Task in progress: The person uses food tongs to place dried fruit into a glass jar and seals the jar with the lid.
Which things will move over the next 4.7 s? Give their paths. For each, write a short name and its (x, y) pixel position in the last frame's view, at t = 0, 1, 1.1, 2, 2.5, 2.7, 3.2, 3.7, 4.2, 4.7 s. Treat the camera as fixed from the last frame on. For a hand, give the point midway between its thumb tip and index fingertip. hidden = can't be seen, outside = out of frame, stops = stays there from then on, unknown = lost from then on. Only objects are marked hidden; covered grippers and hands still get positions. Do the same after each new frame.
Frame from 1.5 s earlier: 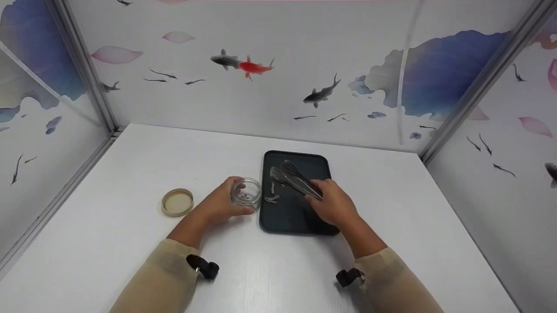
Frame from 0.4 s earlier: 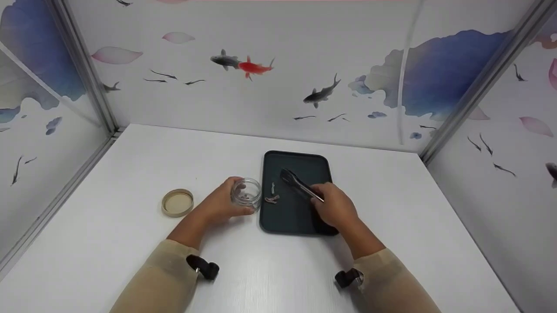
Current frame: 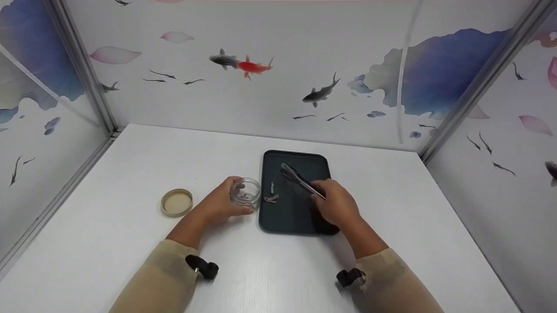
metal tongs: (302, 182) (291, 187) (288, 188) (272, 199) (272, 199) (272, 197) (272, 194) (288, 181) (292, 184) (293, 191)
right hand: (316, 191) (303, 195) (301, 196) (283, 205) (283, 205) (282, 204) (286, 198) (301, 188) (306, 192) (306, 198)

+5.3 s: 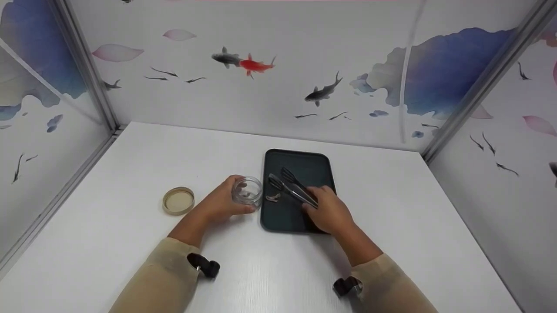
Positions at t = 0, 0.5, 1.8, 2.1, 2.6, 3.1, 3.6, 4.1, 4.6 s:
metal tongs: (296, 190) (298, 189) (296, 184) (296, 183) (292, 181) (275, 191) (272, 194) (274, 193) (289, 191)
dried fruit strip: hidden hidden (277, 172) (276, 169) (272, 165) (251, 176) hidden hidden hidden
right hand: (309, 197) (310, 198) (309, 192) (308, 190) (304, 189) (288, 199) (285, 201) (288, 199) (303, 198)

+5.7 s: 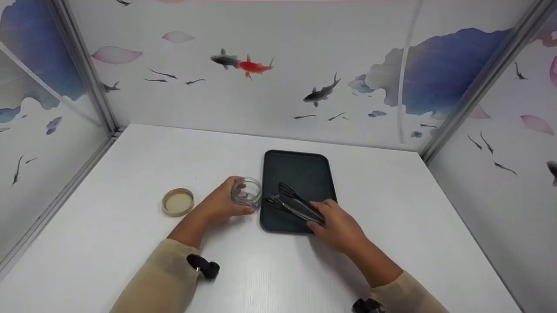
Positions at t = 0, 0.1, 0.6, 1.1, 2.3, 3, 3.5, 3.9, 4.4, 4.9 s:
metal tongs: (297, 206) (297, 206) (300, 207) (298, 197) (281, 195) (280, 197) (280, 195) (280, 193) (298, 183) (336, 179)
clump of dried fruit strips: (272, 199) (272, 199) (272, 191) (271, 180) (245, 174) (245, 179) hidden hidden hidden hidden
right hand: (313, 213) (313, 214) (313, 216) (313, 208) (292, 202) (292, 203) (292, 202) (293, 201) (312, 194) (349, 190)

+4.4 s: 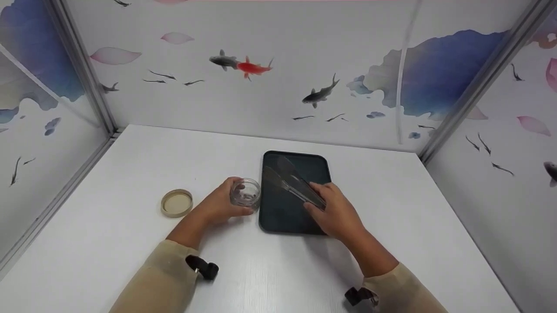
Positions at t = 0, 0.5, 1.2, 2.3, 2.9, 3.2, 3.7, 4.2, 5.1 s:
metal tongs: (297, 184) (333, 180) (369, 190) (377, 199) (368, 204) stops
right hand: (311, 195) (347, 190) (383, 197) (389, 201) (379, 191) (364, 187) (331, 183) (300, 184) (266, 188)

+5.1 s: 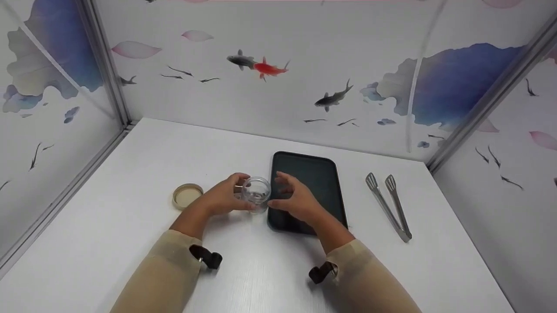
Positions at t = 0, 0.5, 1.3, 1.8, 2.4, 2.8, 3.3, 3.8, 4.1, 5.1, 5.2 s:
tan jar lid: (187, 196) (187, 196) (187, 196) (187, 196) (187, 196) (187, 196) (188, 197) (189, 196) (192, 192) (220, 181) (222, 181)
left hand: (258, 192) (257, 193) (257, 193) (244, 188) (210, 176) (199, 182) (196, 193) (196, 192) (199, 189) (227, 181) (228, 180)
right hand: (277, 188) (265, 192) (259, 194) (260, 194) (260, 194) (260, 193) (259, 194) (259, 194) (259, 193) (259, 185) (260, 184)

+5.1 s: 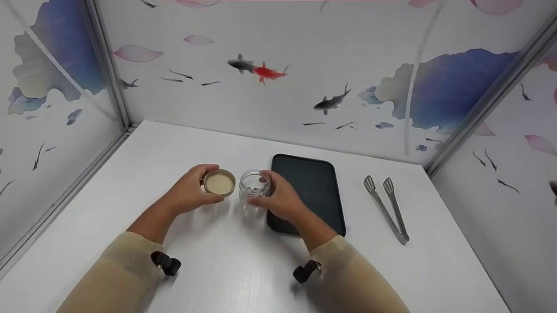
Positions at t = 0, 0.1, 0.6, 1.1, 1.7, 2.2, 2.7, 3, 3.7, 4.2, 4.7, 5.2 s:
tan jar lid: (219, 183) (221, 183) (227, 177) (228, 171) (231, 168) (245, 165) (251, 170) (256, 172) (257, 176) stops
left hand: (226, 183) (228, 182) (234, 176) (232, 171) (237, 168) (253, 166) (263, 171) (266, 172) (266, 179) (264, 171) (265, 180) (263, 180)

